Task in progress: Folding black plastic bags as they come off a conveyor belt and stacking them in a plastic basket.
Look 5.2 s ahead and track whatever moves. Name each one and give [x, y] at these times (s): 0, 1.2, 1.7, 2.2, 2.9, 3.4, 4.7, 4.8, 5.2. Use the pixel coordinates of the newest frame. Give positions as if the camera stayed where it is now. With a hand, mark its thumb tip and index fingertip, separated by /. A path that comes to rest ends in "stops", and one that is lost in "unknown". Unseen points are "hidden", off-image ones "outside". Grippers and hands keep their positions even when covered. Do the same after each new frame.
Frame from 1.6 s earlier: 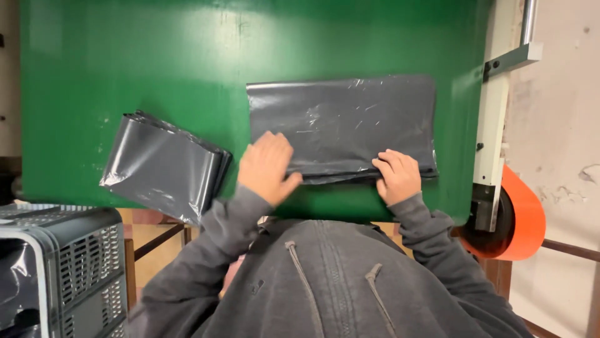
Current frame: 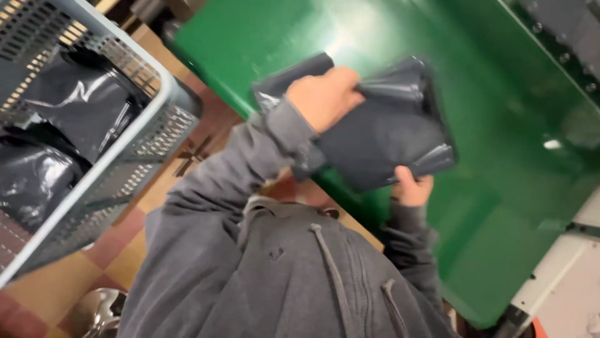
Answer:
black plastic bag bundle: [286, 86] [39, 98] [69, 177] hidden hidden hidden hidden hidden hidden
black plastic bag bundle: [386, 127] outside [48, 174] [45, 167] [6, 173] [6, 173] hidden hidden hidden
black plastic bag bundle: hidden hidden hidden outside outside outside outside [357, 1] [351, 36]
left hand: [367, 102]/[351, 90] outside outside [25, 148]/outside [267, 136]/[269, 140] [243, 112]/[250, 120] outside [268, 7]/outside [253, 42]/[245, 39]
right hand: [406, 172]/[414, 171] [72, 80]/[78, 71] [73, 172]/[81, 159] [97, 156]/[107, 164] [373, 233]/[371, 229] [394, 252]/[386, 244] [386, 81]/[385, 83] [374, 107]/[373, 108] [423, 54]/[416, 71]

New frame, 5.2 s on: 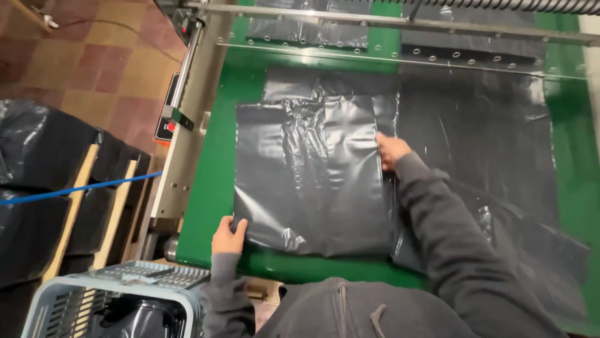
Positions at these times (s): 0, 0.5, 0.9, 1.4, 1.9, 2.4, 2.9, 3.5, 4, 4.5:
black plastic bag bundle: [312, 172] [326, 161] [323, 158] [332, 170] [323, 197] [324, 231] [292, 222] [302, 228] stops
black plastic bag bundle: [483, 188] [483, 188] [483, 188] [483, 188] [483, 188] [483, 188] [483, 188] [487, 201] outside outside
left hand: [244, 221]/[236, 220] [247, 208]/[240, 211] [267, 203]/[254, 191] [259, 125]/[297, 135] [271, 213]/[252, 201] [306, 248]/[303, 249] [267, 212]/[254, 207] [434, 231]/[431, 208] [451, 275]/[447, 222] [534, 322]/[516, 322]
right hand: [373, 137]/[377, 147] [393, 104]/[400, 97] [368, 99]/[372, 79] [368, 124]/[369, 116] [375, 242]/[369, 228] [320, 283]/[310, 270] [458, 268]/[462, 249] [569, 261]/[577, 249] outside outside

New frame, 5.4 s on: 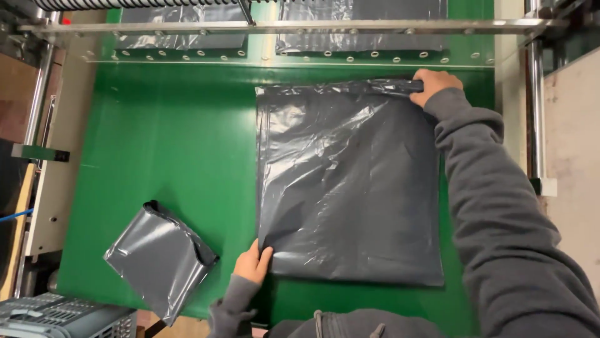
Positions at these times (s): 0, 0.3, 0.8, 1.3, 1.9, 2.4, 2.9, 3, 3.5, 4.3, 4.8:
black plastic bag bundle: [161, 260] [161, 260] [161, 260] [161, 260] [161, 260] [161, 260] [161, 260] [161, 260] [186, 274] outside hidden
black plastic bag bundle: [349, 183] [344, 182] [350, 201] [341, 245] [375, 270] [395, 256] [257, 260] [168, 268] [167, 280] outside outside
left hand: [269, 252]/[265, 241] [268, 256]/[252, 246] [255, 152]/[303, 155] [293, 286]/[278, 254] [350, 245]/[349, 263] [357, 229]/[337, 216] [174, 307]/[162, 296] [117, 256]/[104, 251] [155, 242]/[152, 233] outside outside
right hand: [416, 99]/[419, 83] [388, 105]/[390, 71] [392, 162]/[389, 149] [402, 287]/[393, 275] [368, 336]/[361, 324] [419, 277]/[408, 275] [320, 250]/[328, 234] [230, 273]/[241, 250] [216, 260]/[214, 234] outside outside

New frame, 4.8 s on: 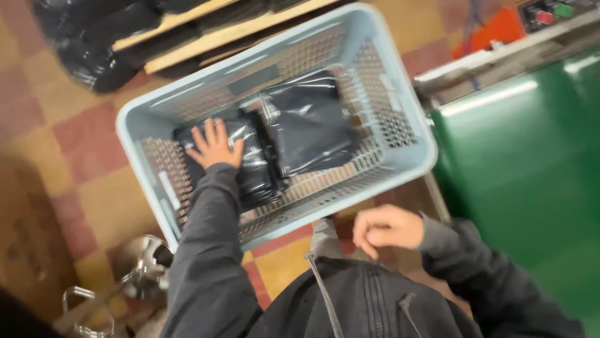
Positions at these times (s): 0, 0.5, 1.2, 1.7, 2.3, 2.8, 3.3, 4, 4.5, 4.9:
black plastic bag bundle: [230, 161] [271, 195] [271, 195] hidden hidden hidden hidden hidden hidden hidden
black plastic bag bundle: outside outside [592, 280] [593, 182] outside [577, 178] [596, 191] [576, 217] [523, 225] [495, 221]
left hand: [241, 144]/[222, 123] [428, 249]/[431, 248] [445, 281]/[443, 274] outside [480, 160]/[476, 143] outside [597, 93]/[571, 136] [457, 191]/[481, 184] [517, 170]/[496, 177] [504, 191]/[497, 171]
right hand: [363, 239]/[357, 246] outside/[464, 335] outside outside [548, 275]/[546, 273] outside outside [508, 241]/[555, 221] [515, 274]/[505, 267] outside

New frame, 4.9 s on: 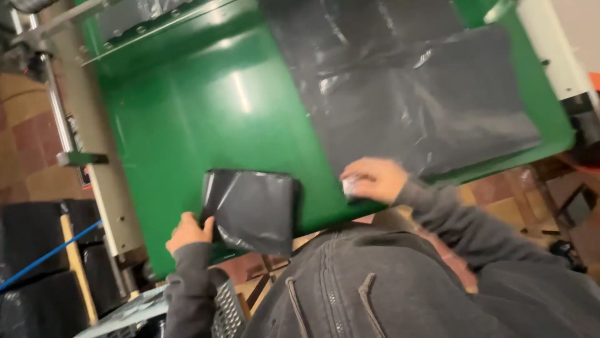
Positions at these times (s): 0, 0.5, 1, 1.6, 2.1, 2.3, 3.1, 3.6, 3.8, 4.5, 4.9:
black plastic bag bundle: [250, 211] [246, 212] [246, 212] [246, 212] [246, 212] [246, 212] [246, 212] [246, 212] [246, 212] [246, 212] [251, 230]
black plastic bag bundle: [403, 89] [388, 84] [384, 38] [372, 70] [386, 80] [387, 104] [424, 119] [441, 102] [454, 95] [251, 197] [248, 222]
left hand: [217, 215]/[201, 218] [353, 170]/[333, 162] [337, 140]/[315, 140] [352, 162]/[327, 158] [310, 81]/[331, 73] [291, 124]/[278, 115] [429, 168]/[420, 167] [404, 91]/[379, 100] [411, 88]/[397, 84] [207, 199]/[195, 199] [206, 233]/[190, 229]
right hand: [356, 187]/[349, 172] [466, 57]/[472, 39] outside outside outside [460, 86]/[448, 85] [436, 183]/[428, 174] [487, 118]/[466, 124] [484, 115]/[470, 122] [291, 195]/[292, 182] [269, 189]/[248, 162]

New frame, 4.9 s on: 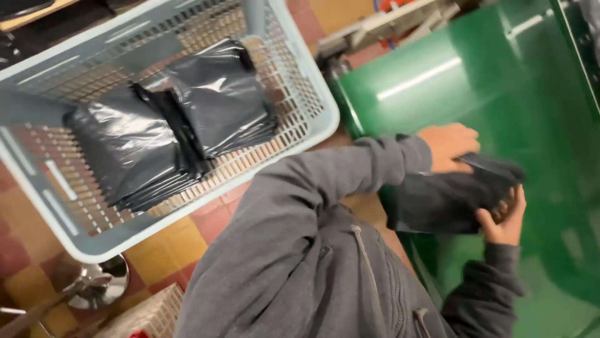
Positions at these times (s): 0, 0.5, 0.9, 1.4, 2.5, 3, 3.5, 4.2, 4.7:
black plastic bag bundle: [450, 202] [221, 86] [229, 98] hidden hidden hidden hidden hidden hidden
black plastic bag bundle: [452, 195] [218, 73] [224, 88] [235, 89] [213, 71] stops
black plastic bag bundle: [529, 29] [529, 29] [529, 29] [529, 29] [529, 29] [529, 29] [529, 29] [457, 184] [537, 133]
black plastic bag bundle: hidden hidden hidden hidden hidden outside outside [453, 303] [519, 270]
left hand: [466, 167]/[470, 149] [187, 31]/outside [238, 70]/[217, 38] [248, 75]/[224, 43] [399, 221]/[384, 223] [386, 228]/[386, 226] [377, 178]/[373, 182] [359, 232]/[362, 233] outside/[599, 64]
right hand: [481, 211]/[515, 192] [266, 81]/[265, 71] [265, 95]/[274, 82] [267, 159]/[271, 151] [409, 304]/[414, 321] [402, 310]/[409, 318] [440, 313]/[439, 307] outside [537, 216]/[526, 203]

